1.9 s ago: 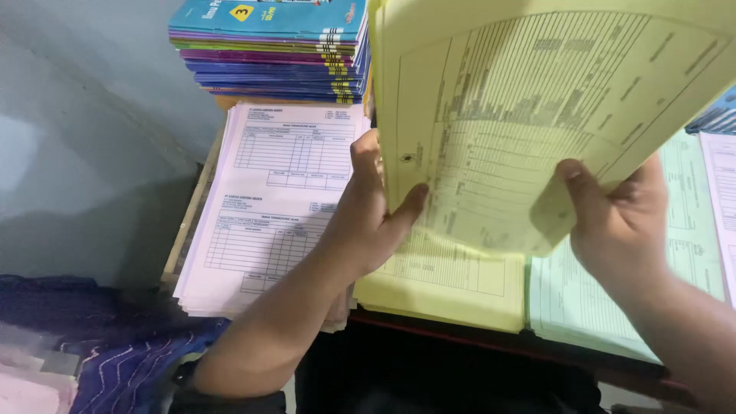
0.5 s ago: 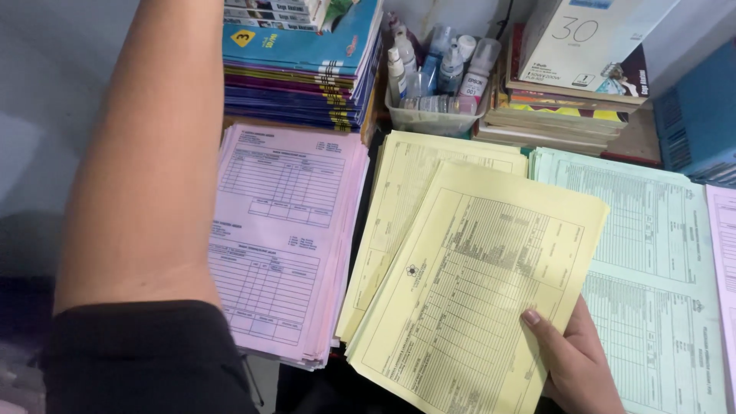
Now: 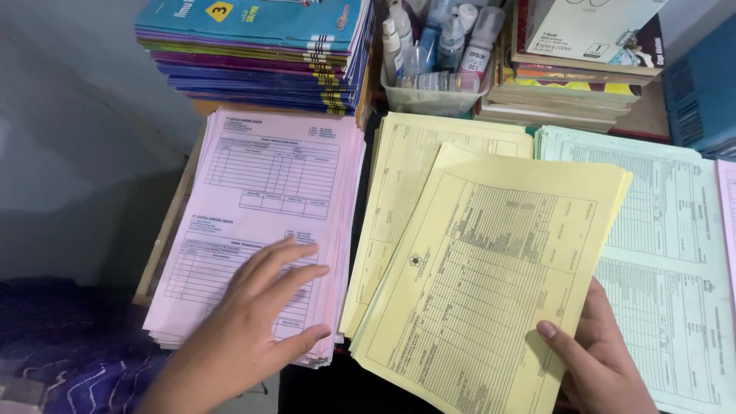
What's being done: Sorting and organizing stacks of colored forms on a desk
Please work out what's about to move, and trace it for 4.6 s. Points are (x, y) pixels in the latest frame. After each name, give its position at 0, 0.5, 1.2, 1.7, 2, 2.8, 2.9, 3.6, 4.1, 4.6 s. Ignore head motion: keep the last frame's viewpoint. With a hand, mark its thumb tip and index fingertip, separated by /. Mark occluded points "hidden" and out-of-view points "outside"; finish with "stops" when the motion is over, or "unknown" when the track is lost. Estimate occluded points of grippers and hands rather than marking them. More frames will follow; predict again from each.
stack of yellow forms: (492, 282) (514, 269) (532, 211) (554, 211) (589, 207) (571, 276) (567, 270) (587, 287) (587, 283) (625, 276)
left hand: (328, 335)/(329, 269) (380, 339)/(368, 298) (408, 294)/(402, 254) (423, 293)/(393, 246) (407, 327)/(384, 246) (436, 296)/(420, 263) (431, 285)/(425, 260) (417, 280)/(414, 255) (415, 281)/(402, 254) (422, 276)/(426, 262)
right hand: (545, 322)/(548, 264) (572, 308)/(590, 246) (587, 309)/(672, 265) (632, 264)/(692, 235) (646, 279)/(720, 245) outside outside/(729, 383) (728, 331)/outside (694, 326)/(728, 302) (683, 325)/(716, 293)

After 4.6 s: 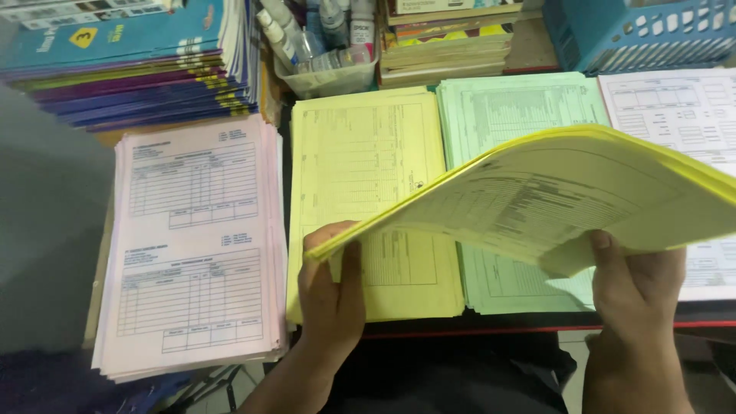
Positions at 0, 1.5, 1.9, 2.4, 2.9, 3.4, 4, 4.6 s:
stack of yellow forms: (535, 198) (424, 208) (390, 208) (371, 208) (369, 203) (379, 194) (364, 159) (403, 171)
left hand: (353, 246)/(358, 231) (371, 319)/(392, 268) (384, 294)/(394, 315) (382, 293)/(393, 267) (385, 308)/(384, 354) (389, 332)/(366, 373) (258, 228)/(241, 177) (301, 216)/(268, 170)
right hand: (601, 230)/(620, 193) (584, 236)/(574, 166) (459, 263)/(455, 208) (440, 248)/(434, 199) (437, 242)/(431, 193) (451, 248)/(453, 195) (479, 245)/(490, 203) (485, 204)/(537, 154)

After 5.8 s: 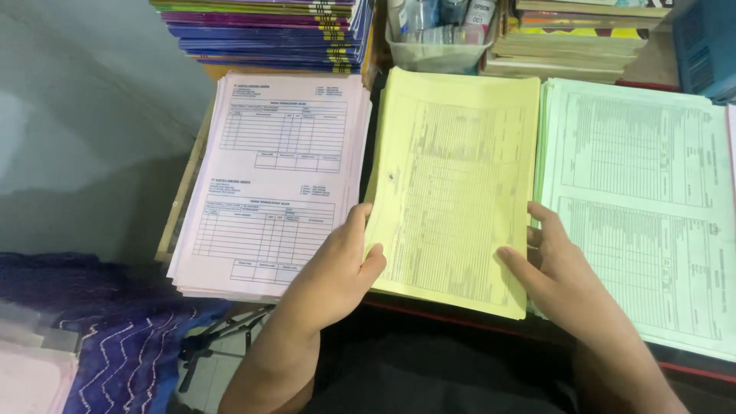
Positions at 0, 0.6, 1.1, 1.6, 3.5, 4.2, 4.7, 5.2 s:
stack of pink delivery forms: (276, 182) (276, 182) (285, 186) (287, 186) (355, 178) (569, 207) (522, 192) (512, 161)
left hand: (380, 247)/(369, 206) (385, 254)/(362, 212) (225, 198)/(206, 200) (231, 200)/(196, 192) (277, 149)/(327, 105) (242, 141)/(392, 182) (368, 190)/(373, 169) (316, 200)/(321, 189)
right hand: (505, 250)/(528, 203) (520, 253)/(552, 200) (542, 287)/(543, 261) (563, 284)/(569, 258) unknown

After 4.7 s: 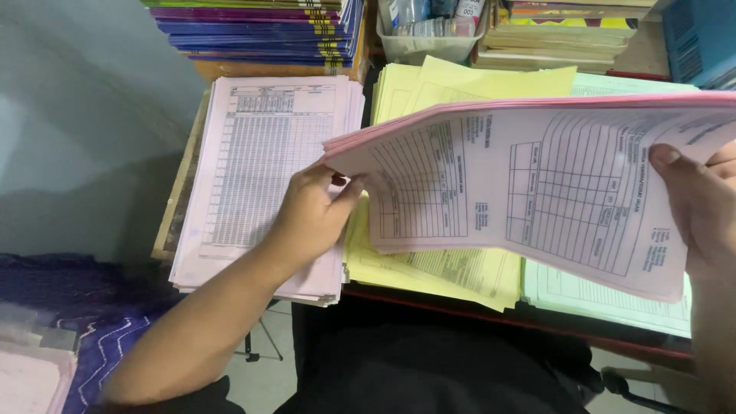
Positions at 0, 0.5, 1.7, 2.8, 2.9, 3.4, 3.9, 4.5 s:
stack of pink delivery forms: (517, 184) (506, 167) (499, 202) (421, 101) (355, 145) (303, 192) (293, 167) (265, 163)
left hand: (364, 186)/(369, 165) (314, 200)/(318, 189) (352, 209)/(316, 186) (333, 153)/(306, 173) (296, 141)/(266, 177) (238, 157)/(236, 136) (252, 151)/(249, 128) (233, 146)/(219, 111)

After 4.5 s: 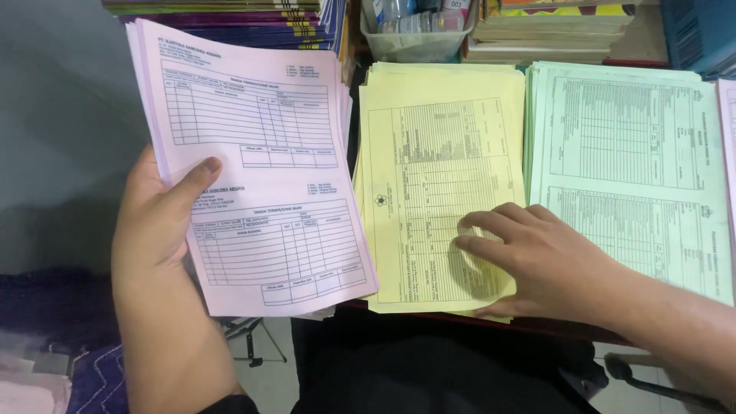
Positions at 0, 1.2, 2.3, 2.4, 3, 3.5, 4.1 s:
stack of pink delivery forms: (253, 175) (423, 122) (534, 120) (544, 118) (541, 111) (546, 121) (493, 102)
left hand: (217, 161)/(201, 122) (408, 214)/(400, 114) (411, 107)/(365, 61) (407, 116)/(352, 63) (400, 142)/(366, 110) (385, 167)/(377, 137) (346, 145)/(315, 102)
right hand: (481, 313)/(456, 243) (545, 226)/(515, 128) outside/(720, 85) outside/(728, 92) (623, 155)/(610, 183) (696, 71)/(670, 62) outside/(735, 90)

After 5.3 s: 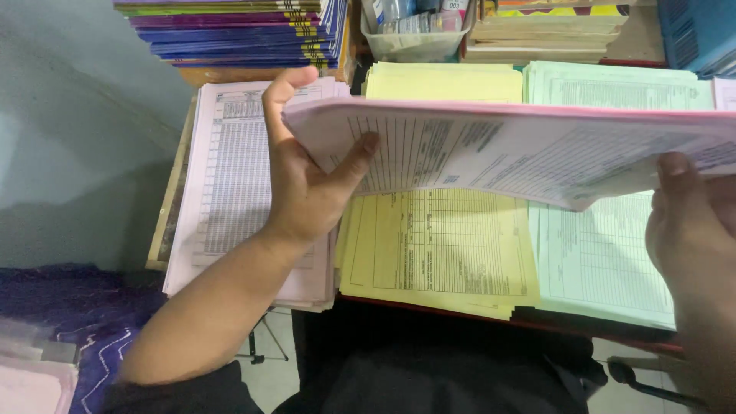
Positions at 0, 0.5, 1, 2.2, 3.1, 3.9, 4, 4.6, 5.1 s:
stack of pink delivery forms: (506, 147) (503, 147) (509, 137) (257, 204) (255, 183) (254, 186) (257, 186) stops
left hand: (376, 147)/(310, 84) (378, 154)/(365, 133) (372, 150)/(373, 115) (168, 272)/(194, 233) (212, 243)/(196, 219) (214, 250)/(185, 216) (213, 254)/(175, 212) (348, 274)/(319, 226) (407, 303)/(352, 203)
right hand: (673, 156)/(689, 125) (629, 164)/(655, 115) (704, 151)/(714, 168) (590, 216)/(554, 163) (535, 272)/(515, 212) (525, 291)/(500, 246) (519, 306)/(493, 259) (475, 319)/(454, 282) (467, 299)/(450, 280)

